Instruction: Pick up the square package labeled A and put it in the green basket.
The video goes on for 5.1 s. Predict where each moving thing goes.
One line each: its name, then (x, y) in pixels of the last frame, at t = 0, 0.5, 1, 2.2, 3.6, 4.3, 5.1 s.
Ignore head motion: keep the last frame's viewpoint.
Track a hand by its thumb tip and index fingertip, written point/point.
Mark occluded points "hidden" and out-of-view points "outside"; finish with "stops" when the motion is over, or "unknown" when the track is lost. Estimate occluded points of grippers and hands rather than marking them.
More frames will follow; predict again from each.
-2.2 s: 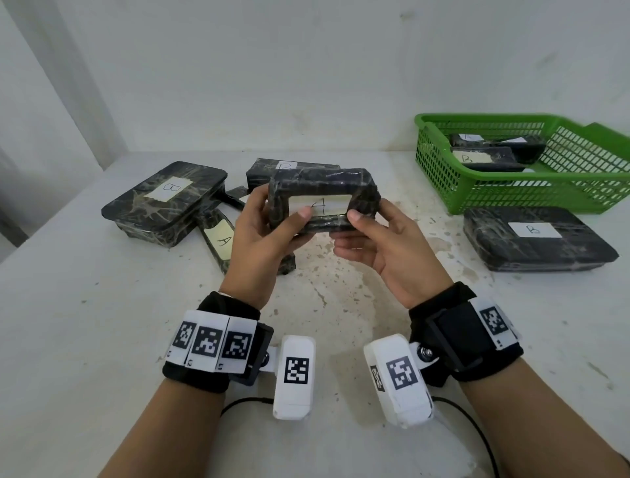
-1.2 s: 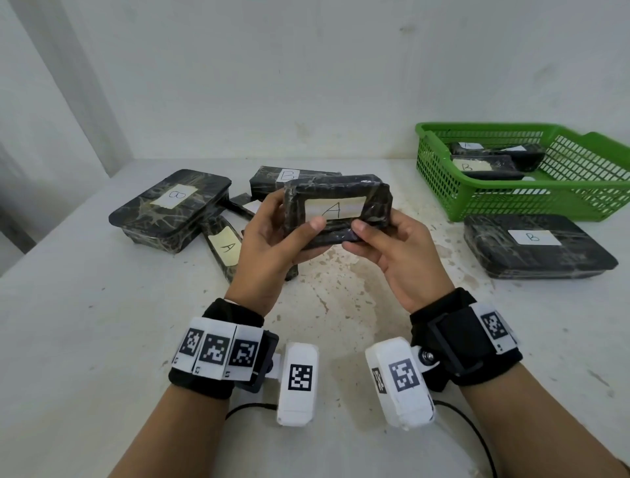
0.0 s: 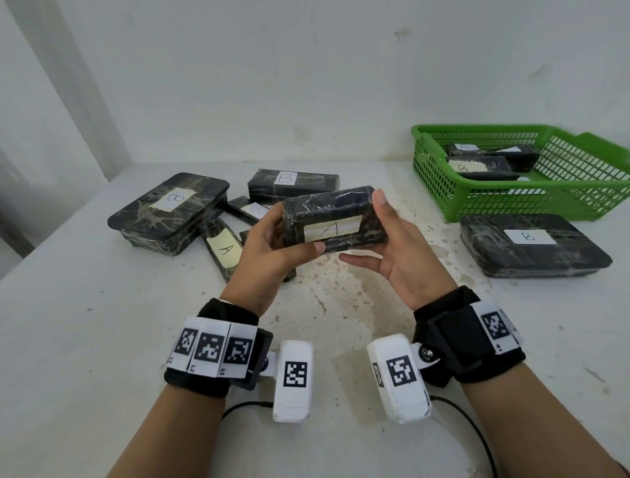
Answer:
small black wrapped package labeled A: (333, 219) (331, 230) (330, 234) (337, 235) (337, 222) (333, 220) (337, 238)
left hand: (324, 248)/(316, 208) (298, 212)/(318, 214) (310, 209)/(322, 221) (322, 221)/(326, 223) (298, 203)/(314, 199) (303, 210)/(308, 198) (317, 217)/(325, 224)
right hand: (378, 193)/(342, 202) (375, 198)/(342, 208) (368, 200)/(340, 213) (352, 213)/(346, 221) (362, 216)/(353, 185) (361, 214)/(354, 196) (364, 203)/(362, 217)

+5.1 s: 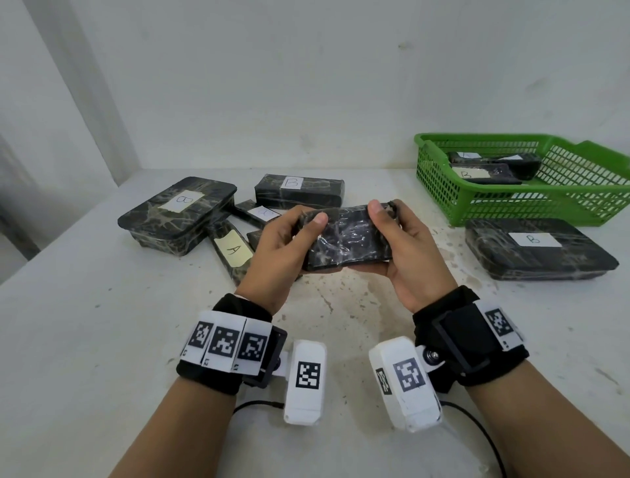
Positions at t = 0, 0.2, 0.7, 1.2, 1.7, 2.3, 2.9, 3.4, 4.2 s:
small black wrapped package labeled A: (345, 237) (344, 237) (339, 244) (342, 229) (344, 217) (343, 217) (339, 221) (339, 224) (344, 234)
left hand: (325, 215)/(332, 223) (322, 216)/(326, 228) (326, 217)/(325, 231) (324, 211)/(328, 206) (326, 226)/(325, 197) (327, 232)/(325, 200) (305, 210)/(313, 196) (308, 204)/(318, 205) (333, 221)/(317, 223)
right hand: (371, 201)/(369, 216) (367, 201)/(363, 213) (354, 214)/(344, 217) (370, 206)/(359, 203) (371, 205)/(361, 195) (351, 227)/(358, 197) (371, 203)/(357, 197) (387, 192)/(361, 198) (371, 203)/(366, 209)

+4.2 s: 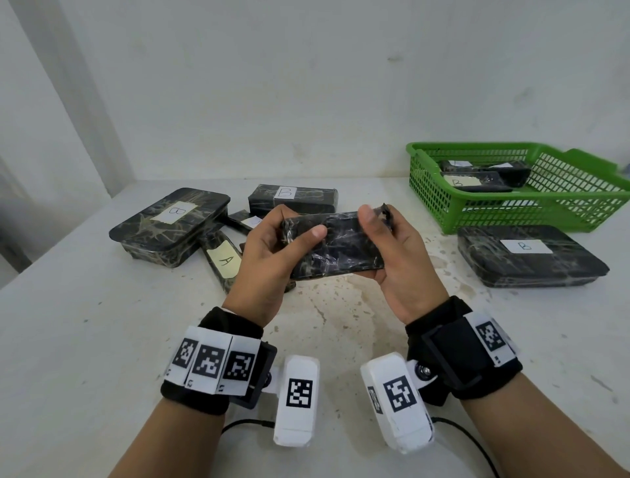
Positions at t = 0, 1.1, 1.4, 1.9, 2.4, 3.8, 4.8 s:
small black wrapped package labeled A: (335, 243) (333, 222) (334, 223) (336, 225) (337, 226) (336, 236) (337, 237)
left hand: (323, 231)/(308, 233) (303, 218)/(309, 205) (306, 209)/(310, 204) (310, 222)/(314, 206) (306, 216)/(314, 217) (313, 227)/(305, 230) (319, 233)/(316, 229)
right hand: (361, 212)/(357, 219) (367, 209)/(352, 202) (364, 209)/(354, 204) (353, 219)/(353, 208) (360, 215)/(355, 213) (347, 218)/(360, 230) (357, 215)/(365, 232)

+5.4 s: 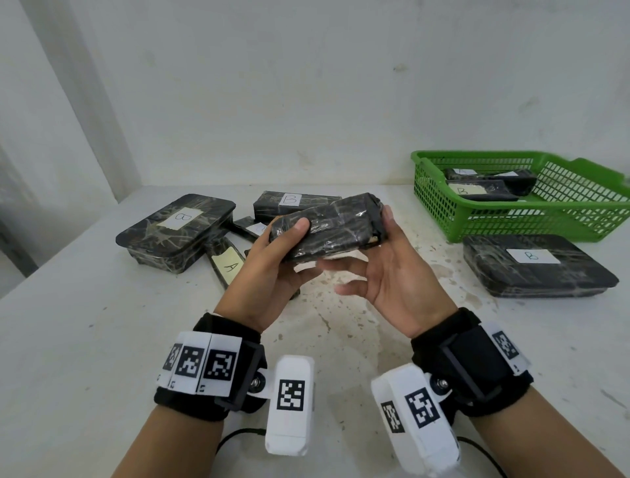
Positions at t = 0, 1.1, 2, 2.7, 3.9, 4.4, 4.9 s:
small black wrapped package labeled A: (329, 229) (343, 239) (347, 237) (347, 243) (331, 234) (346, 241) (346, 249)
left hand: (308, 221)/(313, 219) (338, 243)/(325, 221) (332, 234)/(325, 220) (344, 234)/(324, 217) (316, 225)/(330, 224) (336, 239)/(341, 228) (331, 233)/(335, 237)
right hand: (382, 208)/(331, 211) (372, 211)/(329, 226) (363, 218)/(332, 222) (351, 228)/(337, 223) (354, 238)/(339, 202) (358, 217)/(332, 217) (366, 221)/(329, 222)

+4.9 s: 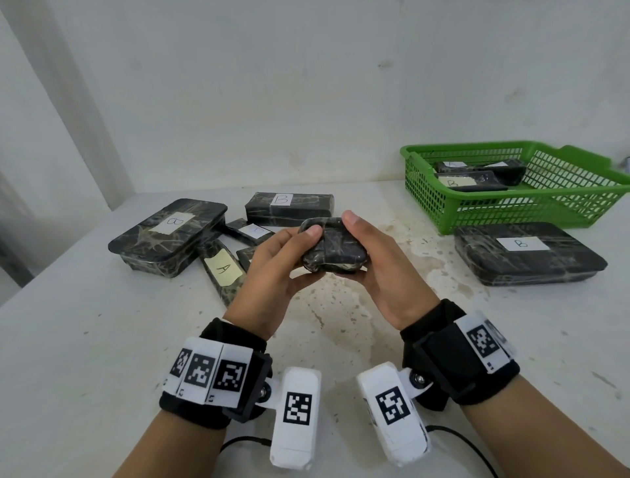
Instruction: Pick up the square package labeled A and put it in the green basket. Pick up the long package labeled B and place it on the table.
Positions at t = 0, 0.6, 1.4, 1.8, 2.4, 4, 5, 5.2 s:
small black wrapped package labeled A: (334, 244) (333, 247) (326, 234) (311, 223) (398, 176) (524, 172) (524, 180) (524, 180)
left hand: (317, 228)/(324, 234) (311, 220)/(324, 236) (299, 212)/(321, 226) (259, 206)/(310, 218) (347, 163)/(365, 179) (440, 186)/(430, 163) (437, 186)/(427, 165) (436, 185)/(425, 166)
right hand: (350, 215)/(316, 219) (332, 232)/(315, 221) (364, 199)/(331, 216) (344, 225)/(341, 219) (441, 174)/(442, 170) (542, 164)/(560, 168) (555, 173)/(557, 177) (572, 159)/(570, 165)

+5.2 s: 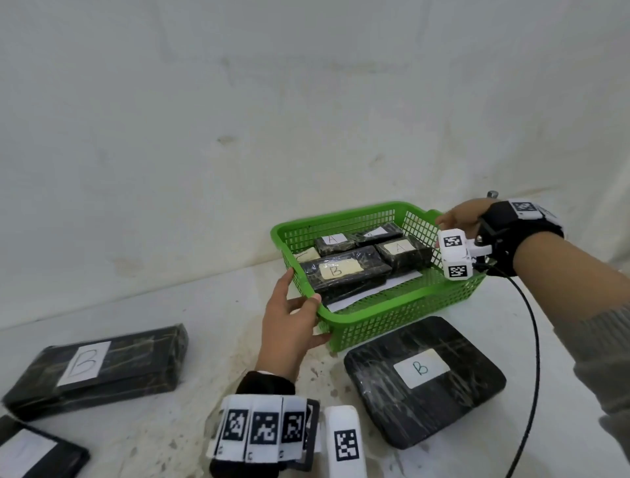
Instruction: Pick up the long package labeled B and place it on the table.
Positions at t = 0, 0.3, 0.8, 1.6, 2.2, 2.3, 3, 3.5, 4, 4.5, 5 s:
long black wrapped package labeled B: (100, 371) (100, 371) (100, 371) (117, 363) outside (121, 475) outside outside outside outside outside
left hand: (314, 294)/(298, 265) (308, 305)/(298, 288) (57, 448)/(58, 434) outside outside outside outside outside outside outside outside
right hand: (440, 226)/(439, 228) (402, 237)/(397, 240) (203, 334)/(226, 337) (117, 378)/(183, 322) outside/(184, 429) outside/(182, 425) (185, 465)/(179, 415) (180, 460)/(168, 428) (207, 420)/(170, 424) outside/(174, 422) outside/(183, 425)

